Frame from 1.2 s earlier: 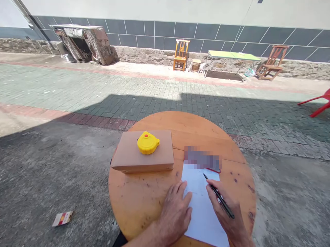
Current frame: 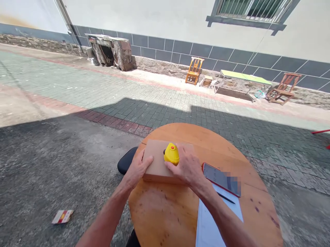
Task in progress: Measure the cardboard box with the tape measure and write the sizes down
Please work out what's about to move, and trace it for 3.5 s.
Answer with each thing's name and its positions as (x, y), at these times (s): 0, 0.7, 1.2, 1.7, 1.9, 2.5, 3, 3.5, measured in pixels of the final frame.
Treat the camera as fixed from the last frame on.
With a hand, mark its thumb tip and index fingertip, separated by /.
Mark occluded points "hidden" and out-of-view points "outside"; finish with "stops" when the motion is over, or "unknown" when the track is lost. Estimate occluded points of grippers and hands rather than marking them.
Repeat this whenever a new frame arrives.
yellow tape measure: (171, 154) (223, 225) outside outside outside (250, 209) (251, 210) (252, 212)
brown cardboard box: (166, 162) (171, 205) (173, 214) stops
left hand: (155, 155)/(154, 148) (143, 218)/(140, 194) outside outside outside (148, 173)/(139, 178) (153, 171)/(142, 176) (154, 172)/(143, 177)
right hand: (169, 163)/(175, 146) (238, 228)/(225, 209) outside unknown

